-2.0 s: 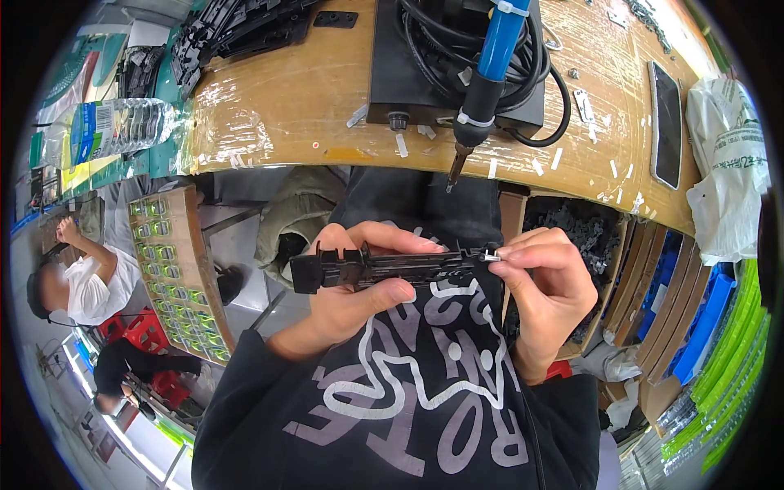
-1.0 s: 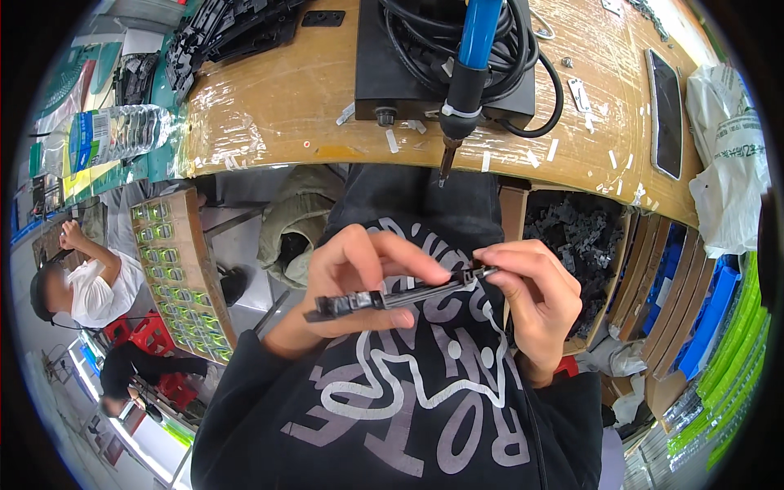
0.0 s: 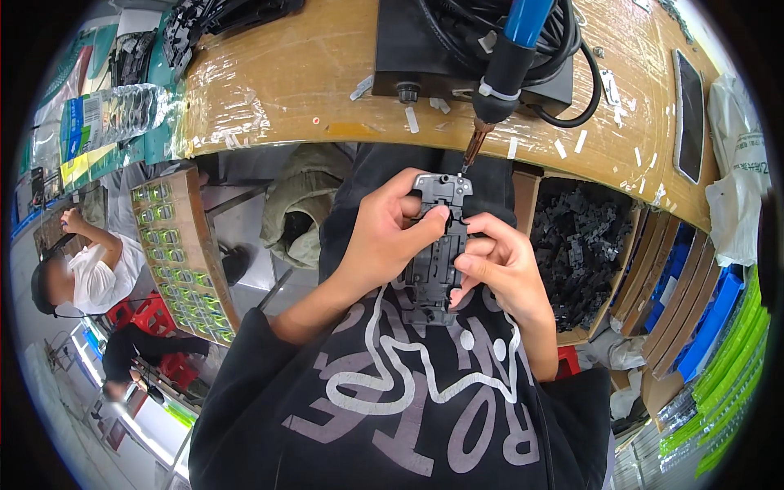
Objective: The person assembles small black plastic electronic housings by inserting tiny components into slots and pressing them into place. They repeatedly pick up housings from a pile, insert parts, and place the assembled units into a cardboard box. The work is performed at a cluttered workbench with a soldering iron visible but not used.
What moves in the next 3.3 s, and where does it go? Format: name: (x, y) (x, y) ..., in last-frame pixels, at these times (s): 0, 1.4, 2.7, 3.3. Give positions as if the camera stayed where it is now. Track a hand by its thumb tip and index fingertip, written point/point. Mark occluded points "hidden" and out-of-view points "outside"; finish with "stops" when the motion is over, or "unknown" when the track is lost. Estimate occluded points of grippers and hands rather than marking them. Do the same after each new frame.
small silver metal clip: (461, 186) (464, 179) (465, 171) (462, 172)
left hand: (444, 213)/(443, 192) (448, 204)/(444, 186) (447, 196)/(448, 173) (446, 195)/(446, 177)
right hand: (461, 258)/(454, 233) (463, 249)/(460, 227) (467, 241)/(461, 220) (465, 241)/(459, 220)

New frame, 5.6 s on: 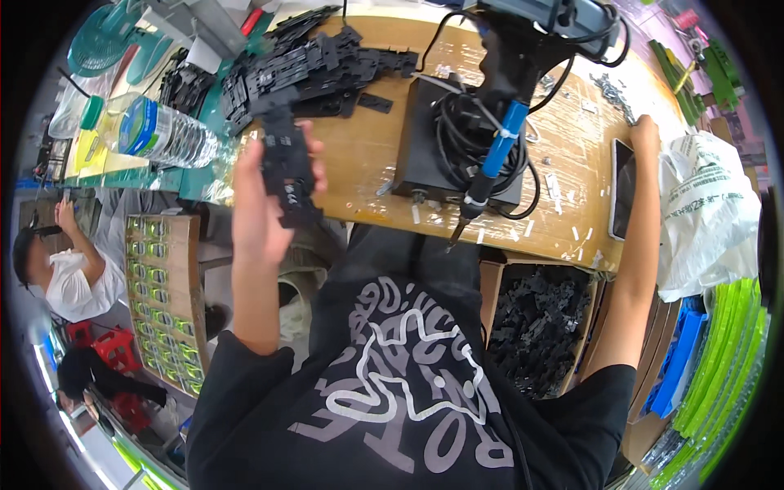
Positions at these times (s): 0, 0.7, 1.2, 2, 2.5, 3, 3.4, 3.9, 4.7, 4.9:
black plastic chassis housing: (287, 159) (390, 246) (396, 292) (404, 310) (404, 310) (405, 313) (404, 315) (408, 308) (412, 344) (416, 348)
small silver metal clip: hidden (523, 280) (480, 286) (482, 286) (484, 287) (483, 284) (482, 283) (481, 283) (483, 313) (473, 302)
left hand: (259, 141)/(306, 126) (413, 275)/(395, 223) (436, 307)/(412, 275) (437, 318)/(418, 296) stops
right hand: (638, 125)/(639, 123) (511, 281)/(532, 270) (480, 292)/(513, 268) (476, 294)/(509, 270) (477, 294)/(510, 275) (477, 293)/(509, 276) (476, 290)/(505, 273) (476, 292)/(506, 277) (480, 309)/(490, 294) (475, 313)/(481, 301)

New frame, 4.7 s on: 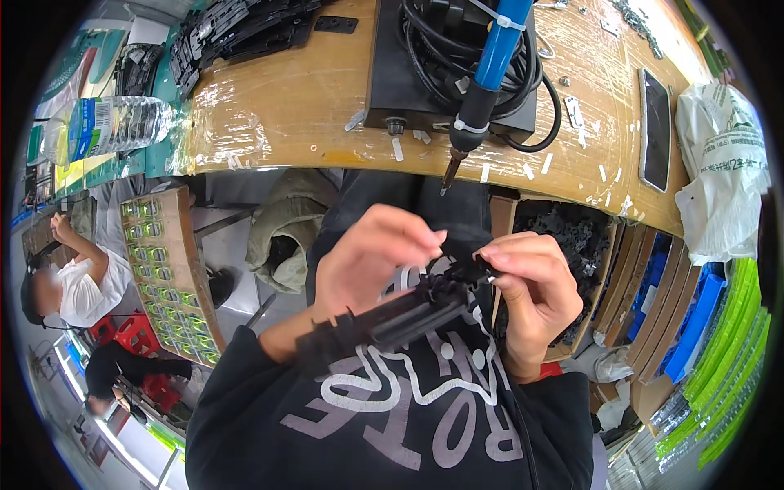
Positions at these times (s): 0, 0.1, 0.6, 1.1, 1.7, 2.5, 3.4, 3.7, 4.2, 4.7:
black plastic chassis housing: (398, 318) (407, 320) (419, 273) (424, 262) (424, 262) (424, 262) (425, 256) stops
small silver metal clip: (490, 279) (478, 262) (444, 214) (445, 203) (447, 203) (446, 201) (445, 197) stops
left hand: (421, 295)/(422, 261) (420, 266)/(433, 252) (439, 237)/(434, 223) unknown
right hand: (486, 273)/(498, 256) (480, 275)/(488, 262) (456, 248)/(455, 227) (450, 253)/(448, 235) (450, 250)/(447, 236) (450, 248)/(445, 234) (450, 242)/(445, 229) (449, 238)/(446, 227) stops

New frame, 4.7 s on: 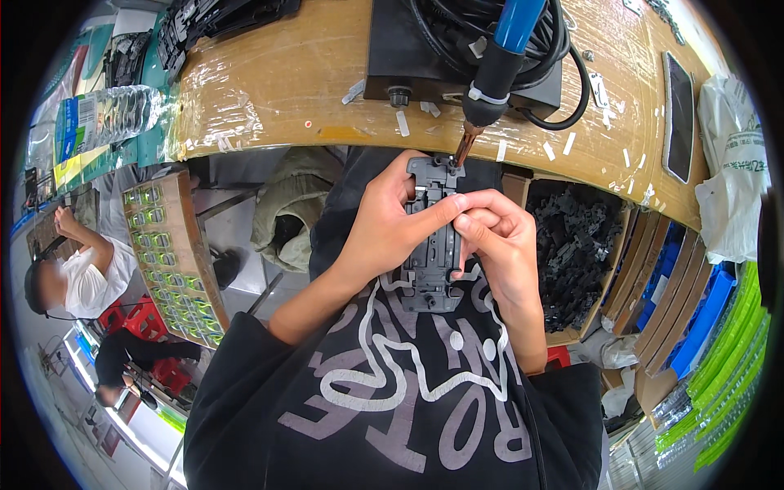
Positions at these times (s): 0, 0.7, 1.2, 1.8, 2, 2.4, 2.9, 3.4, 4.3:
black plastic chassis housing: hidden hidden hidden (157, 57) (120, 96) (177, 240) (326, 277) (400, 295) (407, 261)
small silver metal clip: hidden hidden hidden hidden hidden hidden (641, 157) (507, 249) (510, 246)
left hand: (464, 200)/(450, 170) (444, 225)/(435, 186) (190, 43)/(169, 26) (157, 84)/(147, 79) (120, 124)/(109, 122) (117, 211)/(115, 176) (312, 189)/(388, 181) (411, 315)/(408, 201) (424, 291)/(364, 231)
right hand: (462, 217)/(454, 208) (474, 232)/(473, 218) (570, 263)/(567, 264) (704, 110)/(705, 99) (670, 28)/(669, 22) (653, 9)/(648, 1) (647, 160)/(664, 151) (502, 258)/(525, 248) (502, 254)/(523, 245)

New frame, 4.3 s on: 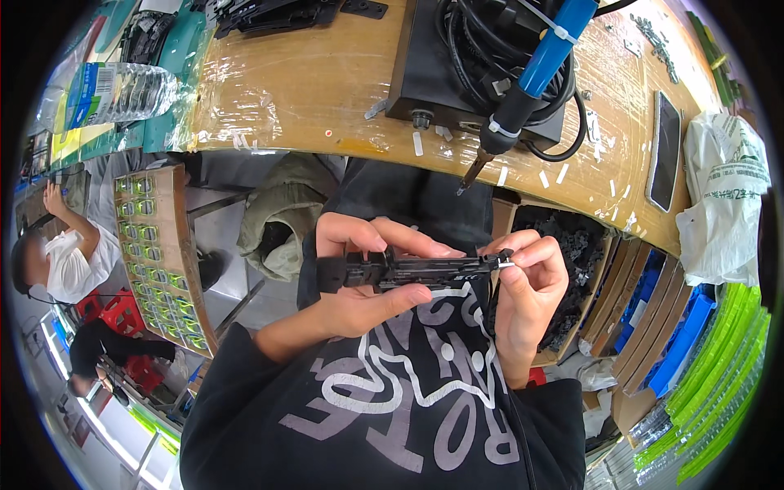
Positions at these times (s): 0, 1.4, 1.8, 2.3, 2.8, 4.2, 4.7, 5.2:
black plastic chassis housing: (414, 271) (431, 258) (436, 261) (434, 260) (432, 255) (437, 252) stops
small silver metal clip: (506, 262) (455, 204) (462, 204) (459, 203) (455, 197) (461, 195) stops
left hand: (430, 298)/(380, 239) (437, 220)/(437, 203) (444, 222)/(444, 203) (440, 223)/(442, 205) (435, 216)/(436, 199) (444, 214)/(442, 192) (445, 214)/(443, 197) (444, 210)/(445, 191)
right hand: (499, 269)/(518, 262) (443, 258)/(445, 236) (447, 261)/(451, 239) (446, 259)/(449, 240) (445, 252)/(443, 233) (454, 251)/(451, 231) (452, 251)/(451, 229) (450, 245)/(452, 226)

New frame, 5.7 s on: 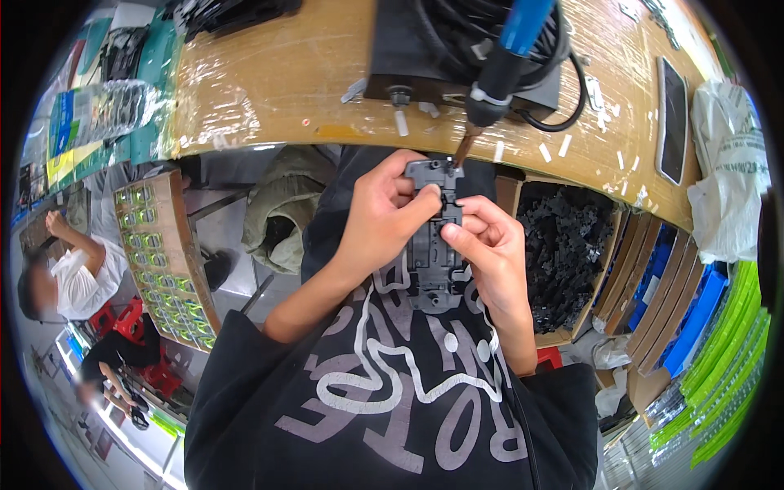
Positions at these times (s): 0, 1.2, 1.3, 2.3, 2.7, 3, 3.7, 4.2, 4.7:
black plastic chassis housing: hidden hidden hidden hidden outside (171, 11) (393, 179) (414, 215) (438, 239)
small silver metal clip: hidden hidden hidden hidden hidden hidden (598, 207) (569, 203) (559, 205)
left hand: (437, 189)/(435, 169) (214, 33)/(192, 3) (218, 29)/outside outside outside (181, 2)/(160, 13) (440, 214)/(418, 144) (474, 259)/(459, 184) (468, 271)/(440, 231)
right hand: (450, 226)/(446, 208) (653, 230)/(664, 228) (665, 214)/(678, 211) (654, 34)/(650, 27) (651, 36)/(649, 33) (653, 38)/(653, 34) (584, 220)/(636, 221) (571, 222)/(598, 202) (557, 216)/(590, 204)

